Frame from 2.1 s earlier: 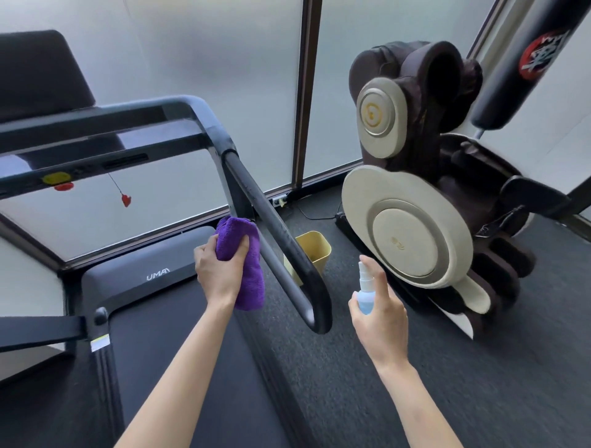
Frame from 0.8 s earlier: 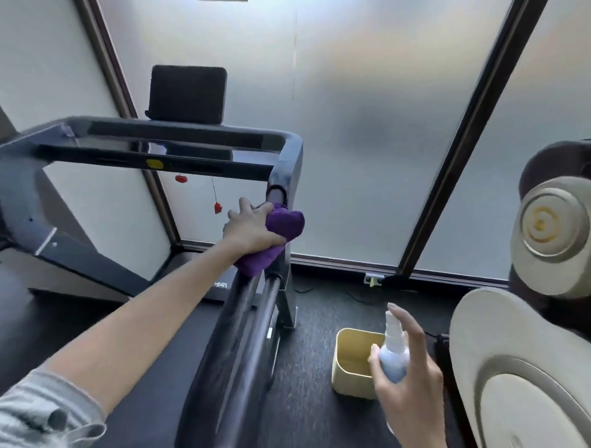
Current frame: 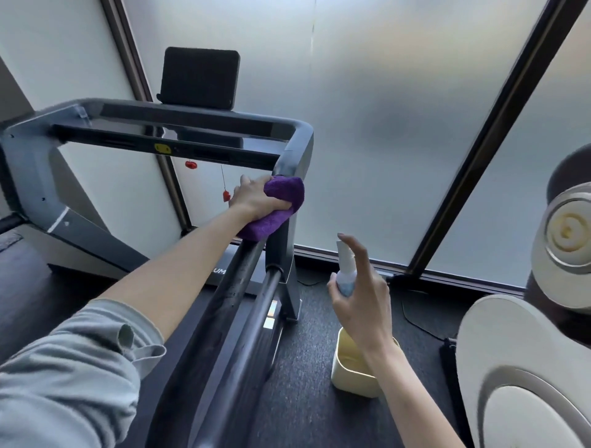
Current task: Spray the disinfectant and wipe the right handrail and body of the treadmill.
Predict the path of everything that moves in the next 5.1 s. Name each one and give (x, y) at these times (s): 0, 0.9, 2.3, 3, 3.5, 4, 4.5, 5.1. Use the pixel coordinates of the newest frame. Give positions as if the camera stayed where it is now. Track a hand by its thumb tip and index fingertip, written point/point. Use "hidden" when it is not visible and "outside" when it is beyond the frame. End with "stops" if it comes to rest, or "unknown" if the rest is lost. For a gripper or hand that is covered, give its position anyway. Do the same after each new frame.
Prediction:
purple microfiber cloth: (275, 205) (263, 241) (250, 261) (203, 361) (203, 353) (206, 336) (170, 410) outside
small disinfectant spray bottle: (348, 283) (320, 275) (310, 310) (306, 385) (293, 397) (248, 435) outside outside
left hand: (292, 204)/(278, 183) (274, 246)/(272, 215) (268, 262)/(257, 235) (229, 353)/(202, 318) (231, 349)/(204, 315) (228, 330)/(203, 304) (192, 391)/(175, 353) outside/(121, 435)
right hand: (330, 280)/(340, 236) (303, 269)/(314, 228) (289, 301)/(295, 257) (277, 369)/(283, 323) (265, 375)/(272, 329) (227, 409)/(225, 361) outside/(240, 409) outside/(243, 429)

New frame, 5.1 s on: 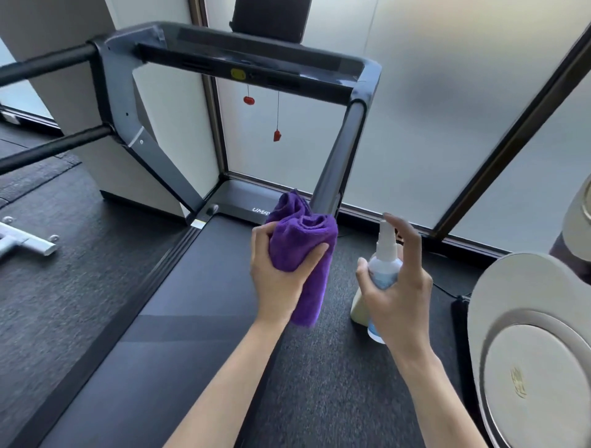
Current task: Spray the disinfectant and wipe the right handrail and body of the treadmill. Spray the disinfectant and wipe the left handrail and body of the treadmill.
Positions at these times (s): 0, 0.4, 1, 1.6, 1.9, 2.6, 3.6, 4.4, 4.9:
purple microfiber cloth: (302, 251) (285, 298) (279, 290) (319, 224) (327, 164) (340, 130) (341, 155) (381, 279) (384, 327)
small disinfectant spray bottle: (385, 276) (373, 280) (381, 278) (397, 270) (391, 203) (405, 133) (401, 136) (383, 205) (336, 242)
left hand: (325, 247)/(290, 228) (301, 289)/(280, 275) (283, 258)/(285, 255) (343, 199)/(309, 197) (353, 145)/(330, 146) (367, 118)/(342, 114) (364, 136)/(319, 142) (371, 246)/(355, 278) (377, 304)/(347, 336)
right hand: (360, 261)/(385, 220) (350, 267)/(370, 226) (359, 265)/(379, 226) (374, 257)/(397, 218) (374, 194)/(394, 154) (389, 131)/(401, 95) (382, 143)/(390, 108) (369, 215)/(364, 185) (332, 245)/(311, 231)

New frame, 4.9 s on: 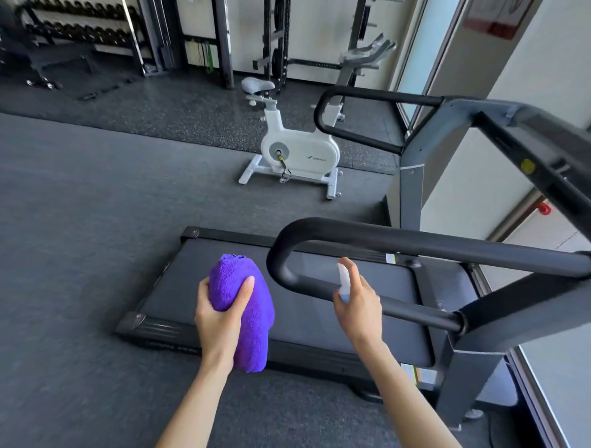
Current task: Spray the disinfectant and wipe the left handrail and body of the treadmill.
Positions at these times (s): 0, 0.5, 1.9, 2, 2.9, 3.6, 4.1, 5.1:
purple microfiber cloth: (243, 307) (272, 326) (354, 340) (365, 331) (400, 309) (411, 317) (389, 304) (358, 303)
small disinfectant spray bottle: (346, 296) (392, 319) (469, 349) (477, 354) (491, 360) (501, 366) (498, 378) (438, 345)
left hand: (251, 281)/(232, 275) (280, 302)/(261, 293) (367, 318)/(340, 308) (381, 309)/(355, 297) (423, 302)/(408, 286) (428, 333)/(421, 308) (423, 315)/(405, 297) (385, 308)/(371, 290)
right hand: (341, 292)/(340, 261) (385, 318)/(387, 282) (456, 344)/(469, 308) (461, 346)/(476, 311) (476, 353)/(496, 317) (485, 357)/(506, 324) (478, 365)/(501, 331) (423, 335)/(436, 301)

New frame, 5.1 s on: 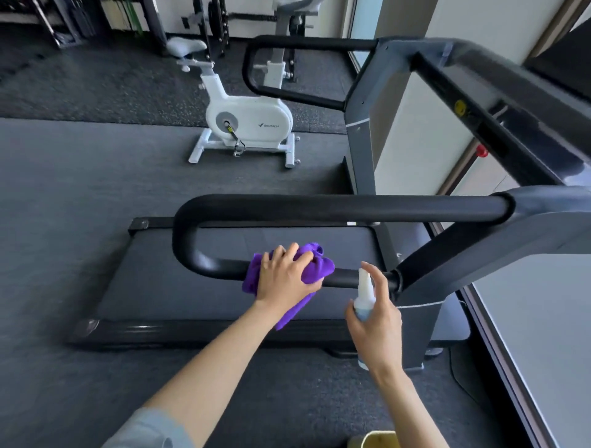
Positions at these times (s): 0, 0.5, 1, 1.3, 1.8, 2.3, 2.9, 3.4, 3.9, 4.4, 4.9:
purple microfiber cloth: (291, 279) (275, 276) (365, 281) (313, 283) (242, 280) (174, 261) (190, 239) (190, 258) (187, 228) (188, 252) (264, 277)
small disinfectant spray bottle: (365, 312) (366, 320) (426, 334) (425, 324) (378, 317) (364, 315) (345, 317) (350, 323) (362, 329) (360, 330) (386, 332)
left hand: (318, 280)/(304, 264) (305, 270)/(287, 265) (394, 294)/(388, 267) (329, 303)/(329, 273) (261, 279)/(247, 259) (181, 243)/(144, 244) (222, 226)/(153, 221) (204, 234)/(154, 245) (215, 222)/(160, 213) (211, 232)/(157, 241) (258, 250)/(232, 285)
right hand: (351, 304)/(361, 266) (354, 309)/(364, 271) (407, 324)/(427, 285) (408, 314)/(426, 278) (360, 310)/(369, 270) (345, 310)/(351, 269) (328, 313)/(333, 273) (333, 317)/(338, 277) (343, 324)/(351, 282) (342, 322)/(349, 284) (366, 323)/(376, 284)

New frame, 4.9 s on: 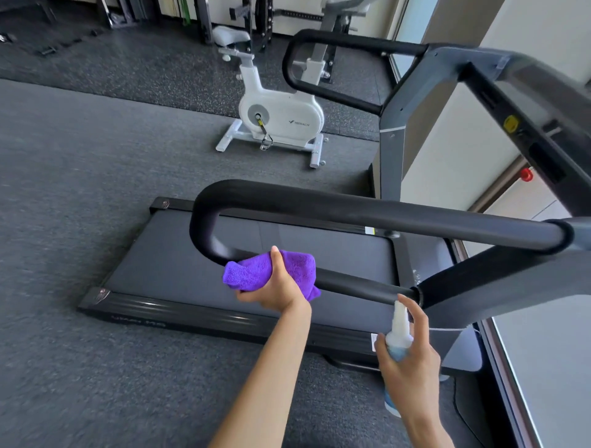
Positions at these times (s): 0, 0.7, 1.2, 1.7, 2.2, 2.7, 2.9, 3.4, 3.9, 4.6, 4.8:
purple microfiber cloth: (274, 273) (374, 300) (317, 290) (201, 260) (194, 202) (242, 195) (270, 198) (376, 201) (464, 218) (253, 194) (289, 197)
small disinfectant spray bottle: (398, 352) (468, 373) (443, 351) (358, 327) (362, 314) (396, 324) (417, 328) (459, 338) (525, 374) (429, 309) (428, 307)
left hand: (272, 244)/(240, 276) (380, 273)/(345, 298) (319, 263)/(286, 284) (183, 236)/(179, 233) (209, 173)/(206, 165) (286, 177)/(271, 155) (336, 201)/(309, 168) (444, 201)/(406, 186) (516, 236)/(481, 204) (298, 172)/(272, 150) (351, 183)/(328, 163)
right hand: (377, 339)/(395, 299) (442, 355)/(474, 323) (419, 335)/(445, 299) (340, 314)/(356, 278) (346, 301)/(366, 265) (374, 306)/(403, 268) (394, 307)/(429, 271) (429, 316)/(473, 283) (482, 345)/(541, 314) (404, 291)/(438, 254) (407, 289)/(441, 251)

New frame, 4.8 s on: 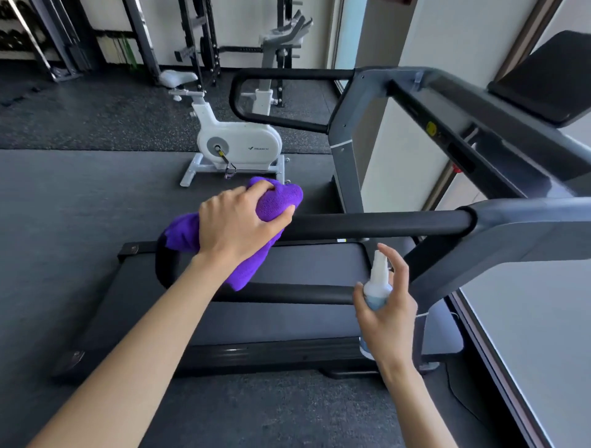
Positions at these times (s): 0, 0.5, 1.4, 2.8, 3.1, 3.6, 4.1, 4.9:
purple microfiber cloth: (242, 227) (370, 222) (403, 221) (496, 211) (515, 216) (386, 222) (252, 229) (233, 228)
small disinfectant spray bottle: (376, 299) (457, 320) (590, 278) outside outside (516, 258) (430, 257) (377, 260)
left hand: (292, 206)/(272, 191) (430, 208)/(393, 197) (453, 209)/(417, 194) (578, 193)/(537, 180) (579, 214)/(539, 197) (427, 223)/(402, 200) (292, 224)/(265, 199) (275, 204)/(250, 205)
right hand: (359, 287)/(376, 250) (434, 301)/(472, 269) (563, 263)/outside outside outside (489, 245)/(524, 203) (407, 245)/(432, 201) (357, 247)/(379, 202)

